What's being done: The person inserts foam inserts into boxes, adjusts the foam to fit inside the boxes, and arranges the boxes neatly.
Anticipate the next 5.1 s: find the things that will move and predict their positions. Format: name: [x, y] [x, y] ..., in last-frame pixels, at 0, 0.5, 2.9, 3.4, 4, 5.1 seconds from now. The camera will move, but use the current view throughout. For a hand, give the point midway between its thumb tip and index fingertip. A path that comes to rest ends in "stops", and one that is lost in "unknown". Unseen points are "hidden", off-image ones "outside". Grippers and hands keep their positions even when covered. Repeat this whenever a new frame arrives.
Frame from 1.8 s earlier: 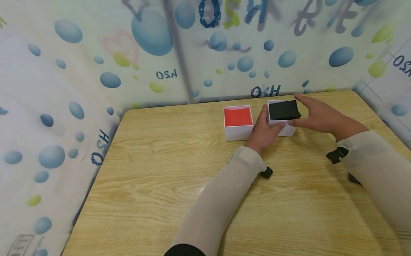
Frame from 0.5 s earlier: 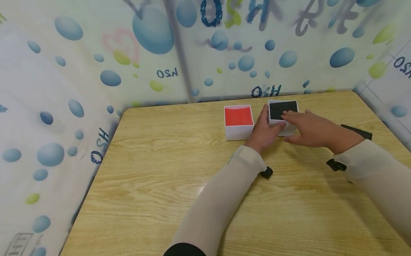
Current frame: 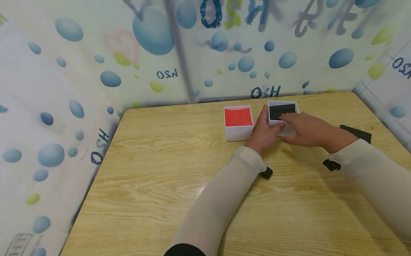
black foam insert: hidden hidden hidden [351, 140] [315, 116] [284, 110]
right hand: [278, 129] [295, 122] unknown

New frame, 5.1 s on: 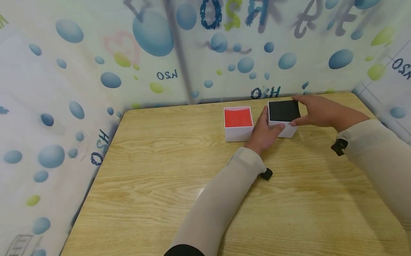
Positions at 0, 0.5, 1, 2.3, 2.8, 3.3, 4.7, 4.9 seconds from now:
black foam insert: [354, 138] [354, 138] [354, 138] [354, 138] [353, 133] [351, 127] [284, 109] [284, 110]
right hand: [288, 111] [283, 126] [277, 131] unknown

